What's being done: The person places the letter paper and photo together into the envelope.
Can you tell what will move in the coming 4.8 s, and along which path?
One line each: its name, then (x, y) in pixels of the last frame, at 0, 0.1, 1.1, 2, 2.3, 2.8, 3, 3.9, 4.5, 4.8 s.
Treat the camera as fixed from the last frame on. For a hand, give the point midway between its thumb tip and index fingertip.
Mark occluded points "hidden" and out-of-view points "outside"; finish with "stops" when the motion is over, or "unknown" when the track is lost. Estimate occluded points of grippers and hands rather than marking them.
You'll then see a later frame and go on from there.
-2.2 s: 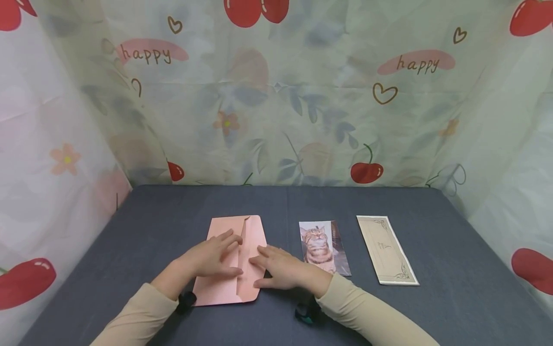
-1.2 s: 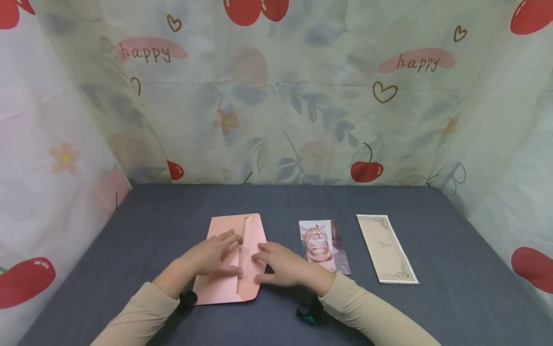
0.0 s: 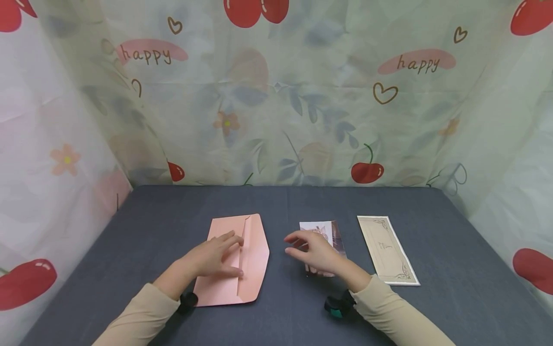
right hand: (285, 243) (291, 242) (323, 232) (340, 235) (340, 237) (339, 239) (338, 239) (339, 239) (338, 236) (338, 234)

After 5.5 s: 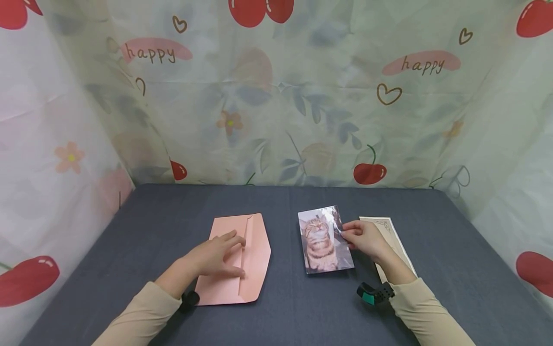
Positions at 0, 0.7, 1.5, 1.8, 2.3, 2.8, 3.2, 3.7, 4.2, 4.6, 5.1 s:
cat photo: (323, 239) (317, 237) (309, 237) (307, 237) (302, 238) (296, 240) (290, 242) (287, 243) (283, 245) (278, 247) (274, 248)
right hand: (339, 230) (333, 226) (325, 226) (323, 226) (319, 226) (312, 228) (308, 229) (304, 231) (300, 233) (296, 234) (292, 236)

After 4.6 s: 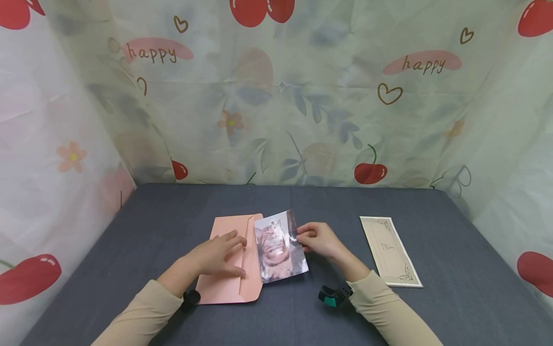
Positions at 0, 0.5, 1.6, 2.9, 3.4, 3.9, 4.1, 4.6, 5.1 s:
cat photo: (279, 246) (275, 248) (264, 250) (254, 251) (249, 252) (246, 253) (244, 252) (241, 252) (239, 253)
right hand: (297, 234) (293, 235) (282, 236) (271, 238) (268, 239) (264, 241) (262, 242) (259, 242) (256, 244)

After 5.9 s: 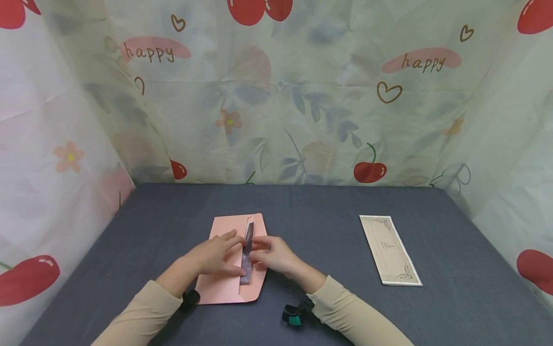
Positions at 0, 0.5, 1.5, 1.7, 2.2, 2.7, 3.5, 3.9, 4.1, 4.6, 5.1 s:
right hand: (252, 244) (249, 244) (246, 245) (246, 245) (245, 245) (252, 246) (284, 240) (311, 234) (328, 229) (368, 223) (389, 227)

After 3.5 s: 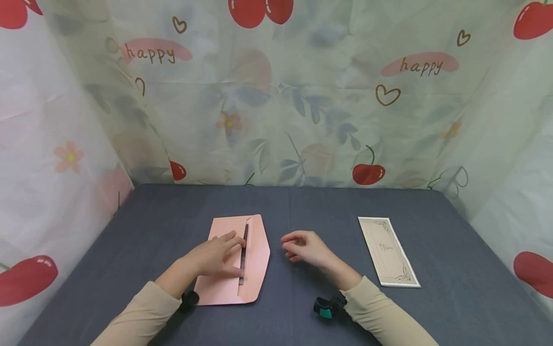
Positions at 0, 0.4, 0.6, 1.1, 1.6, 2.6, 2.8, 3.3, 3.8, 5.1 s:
folded cream letter paper: (388, 251) (388, 251) (388, 251) (388, 251) (388, 251) (387, 251) (387, 251) (385, 249) (381, 244) (367, 235)
right hand: (283, 241) (310, 235) (327, 230) (367, 224) (388, 228) (391, 237) (391, 239) (393, 236) (389, 230) (376, 217)

